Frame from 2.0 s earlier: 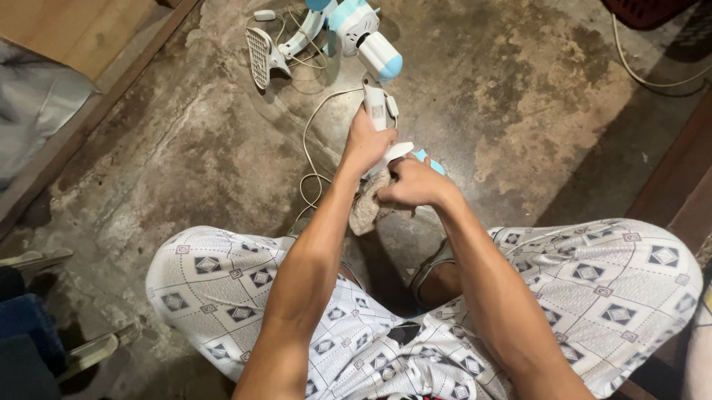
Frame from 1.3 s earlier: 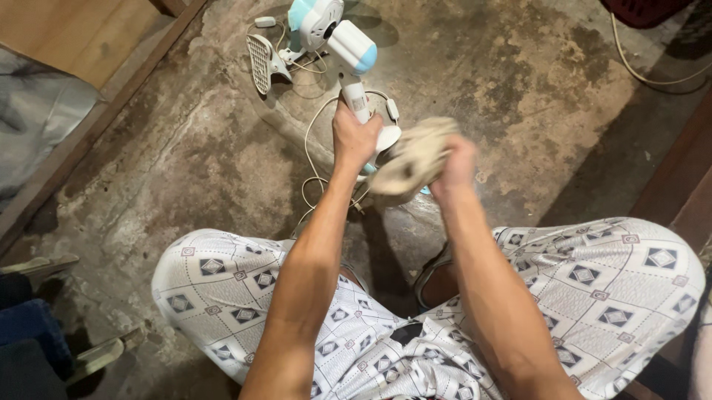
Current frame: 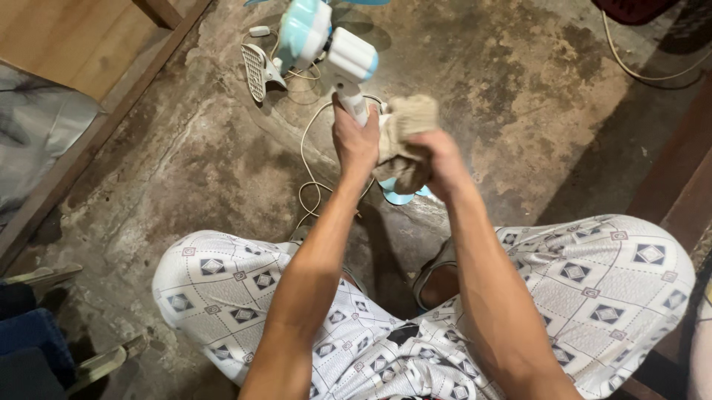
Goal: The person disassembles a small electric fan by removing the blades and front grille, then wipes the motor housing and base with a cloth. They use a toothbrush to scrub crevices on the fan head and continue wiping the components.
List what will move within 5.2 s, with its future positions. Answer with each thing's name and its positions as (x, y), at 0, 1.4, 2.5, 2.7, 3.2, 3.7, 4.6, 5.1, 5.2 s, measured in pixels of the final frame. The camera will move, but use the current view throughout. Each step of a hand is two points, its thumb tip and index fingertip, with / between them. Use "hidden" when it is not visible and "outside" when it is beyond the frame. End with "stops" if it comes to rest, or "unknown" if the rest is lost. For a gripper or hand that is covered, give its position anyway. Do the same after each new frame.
white and teal bladeless clip fan: (352, 100) (349, 91) (351, 99) (341, 90) (375, 108) (358, 99) (349, 88) (360, 91) (361, 92)
beige cloth: (405, 139) (392, 124) (400, 125) (381, 128) (407, 133) (399, 130) (387, 137) (397, 118) (399, 121)
left hand: (374, 106)/(347, 86) (374, 92)/(359, 87) (375, 97)/(369, 101) (363, 87)/(360, 91) (398, 108)/(388, 102) (378, 97)/(377, 105) (369, 80)/(369, 99) (384, 87)/(374, 90) (385, 87)/(374, 87)
right hand: (414, 140)/(403, 138) (388, 143)/(391, 125) (392, 138)/(399, 119) (376, 158)/(379, 131) (396, 147)/(406, 120) (397, 133)/(399, 124) (382, 152)/(386, 125) (389, 121)/(397, 124) (393, 122)/(399, 122)

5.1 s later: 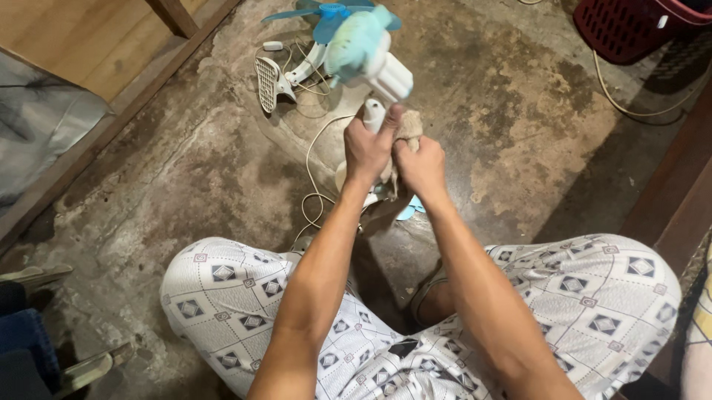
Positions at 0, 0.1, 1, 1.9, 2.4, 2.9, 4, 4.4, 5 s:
white and teal bladeless clip fan: (374, 112) (375, 114) (360, 101) (343, 110) (359, 112) (313, 125) (355, 125) (314, 135) (302, 112)
beige cloth: (405, 139) (408, 142) (407, 150) (412, 152) (424, 173) (444, 131) (413, 172) (407, 157) (397, 145)
left hand: (398, 110)/(386, 112) (400, 111)/(386, 109) (387, 99)/(373, 98) (365, 100)/(358, 106) (399, 134)/(402, 114) (362, 108)/(353, 92) (355, 137)/(354, 120) (340, 110)/(357, 121) (321, 106)/(334, 110)
right hand: (398, 141)/(404, 145) (402, 142)/(407, 143) (403, 160)/(401, 162) (399, 150)/(394, 147) (425, 149)/(418, 151) (457, 135)/(436, 125) (408, 165)/(399, 161) (401, 165)/(391, 163) (403, 168)/(405, 150)

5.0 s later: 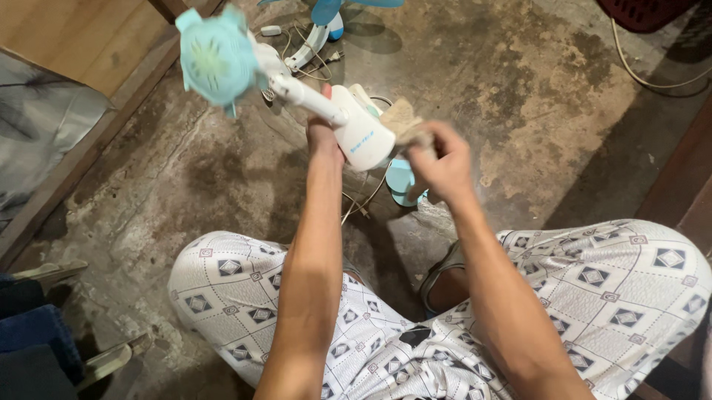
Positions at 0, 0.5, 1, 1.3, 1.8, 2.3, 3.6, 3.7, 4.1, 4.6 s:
white and teal bladeless clip fan: (306, 98) (298, 92) (301, 97) (305, 99) (301, 101) (302, 102) (311, 104) (319, 106) (327, 111) (325, 108)
beige cloth: (405, 128) (404, 170) (387, 173) (383, 179) (427, 138) (427, 154) (410, 131) (416, 131) (414, 139) (401, 160)
left hand: (324, 91)/(338, 94) (312, 98)/(326, 92) (317, 107)/(327, 99) (321, 108)/(335, 101) (312, 98)/(329, 94) (313, 99)/(330, 94) (321, 99)/(342, 96) (325, 101)/(344, 99) (330, 103)/(349, 99) (330, 104)/(346, 97)
right hand: (412, 152)/(413, 133) (437, 143)/(434, 144) (400, 147)/(405, 151) (392, 145)/(394, 141) (447, 140)/(452, 121) (441, 135)/(435, 130) (404, 139)/(411, 107) (407, 131)/(412, 109) (412, 139)/(418, 115) (404, 148)/(420, 117)

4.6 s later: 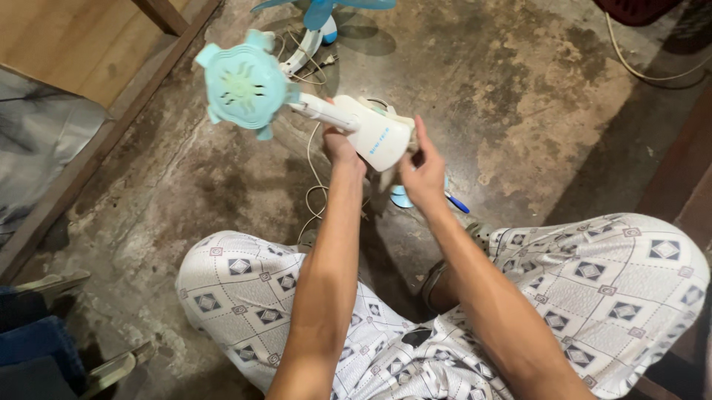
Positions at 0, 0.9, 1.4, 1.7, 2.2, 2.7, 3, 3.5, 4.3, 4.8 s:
white and teal bladeless clip fan: (320, 110) (304, 93) (311, 94) (323, 88) (322, 92) (353, 96) (398, 124) (372, 126) (283, 96) (353, 118)
beige cloth: (398, 161) (399, 160) (391, 161) (404, 162) (429, 133) (461, 108) (419, 180) (428, 153) (483, 89) (457, 80)
left hand: (326, 107)/(341, 98) (314, 91)/(338, 82) (325, 97)/(345, 100) (337, 99)/(357, 106) (336, 100)/(355, 104) (348, 98)/(367, 101) (379, 104)/(387, 119) (389, 100)/(389, 102) (246, 98)/(285, 88) (357, 93)/(352, 99)
right hand: (401, 148)/(416, 117) (411, 144)/(409, 124) (398, 145)/(399, 132) (425, 122)/(416, 135) (431, 115)/(421, 140) (495, 107)/(471, 94) (386, 153)/(403, 123) (387, 149)/(397, 119) (498, 106)/(487, 110) (469, 132)/(470, 131)

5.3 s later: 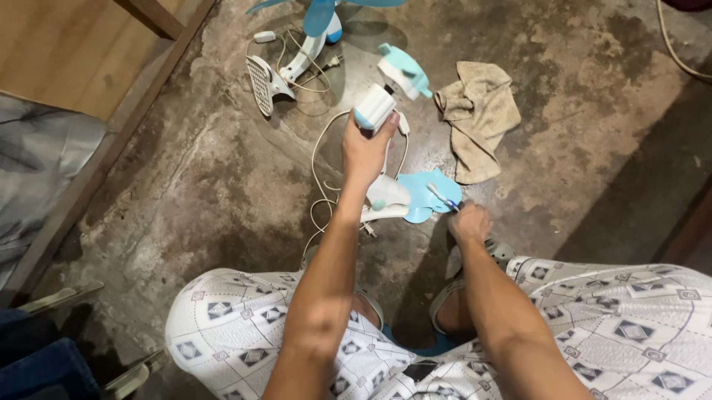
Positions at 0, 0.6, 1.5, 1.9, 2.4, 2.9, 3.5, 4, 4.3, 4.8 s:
white and teal bladeless clip fan: (373, 139) (387, 176) (400, 194) (365, 170) (365, 165) (368, 171) (368, 170) (364, 163) (368, 170) (387, 183)
blue and white toothbrush: (447, 202) hidden outside (390, 378) (378, 378) outside outside outside outside (370, 368)
left hand: (396, 115)/(378, 107) (419, 165)/(405, 145) (444, 192)/(428, 166) (393, 155)/(380, 143) (392, 150)/(378, 135) (389, 160)/(377, 133) (386, 166)/(378, 134) (381, 163)/(379, 130) (391, 168)/(380, 137) (338, 139)/(394, 152)
right hand: (459, 212)/(464, 206) (434, 111)/(469, 81) (459, 129)/(464, 141) (416, 181)/(419, 188) (437, 177)/(434, 184) (436, 168)/(440, 168) (437, 176)/(441, 174) (456, 163)/(457, 154) (449, 166)/(454, 154) (437, 175)/(441, 163)

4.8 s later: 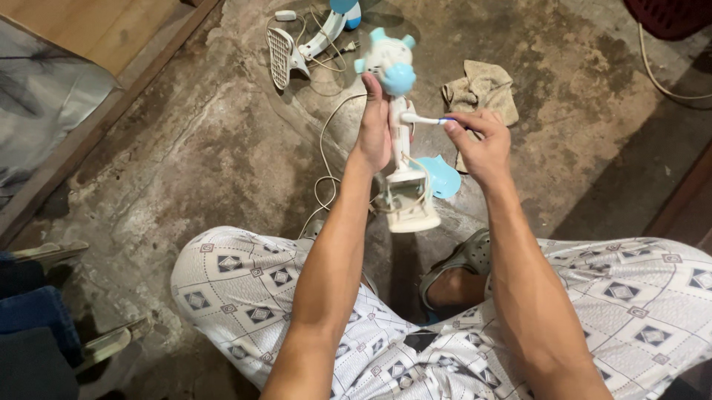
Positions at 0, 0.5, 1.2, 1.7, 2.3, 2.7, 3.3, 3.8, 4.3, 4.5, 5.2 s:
white and teal bladeless clip fan: (400, 131) (408, 137) (403, 142) (401, 145) (405, 150) (400, 146) stops
blue and white toothbrush: (442, 121) (447, 112) (470, 105) (456, 109) (465, 109) (474, 101) (466, 104) (491, 97) (468, 100) (458, 100) (465, 103)
left hand: (362, 80)/(408, 104) (367, 89)/(419, 95) (365, 89)/(415, 106) (364, 91)/(415, 107) (401, 90)/(403, 99) (414, 105)/(386, 91) (414, 100)/(400, 95) (409, 98)/(390, 86) (428, 111)/(397, 90) (443, 117)/(403, 82) (450, 130)/(410, 82)
right hand: (446, 129)/(449, 119) (452, 117)/(456, 107) (474, 108)/(479, 99) (470, 113)/(477, 106) (476, 112)/(486, 101) (483, 107)/(493, 98) (477, 108)/(486, 105) (496, 101)/(503, 101) (476, 105)/(484, 100) stops

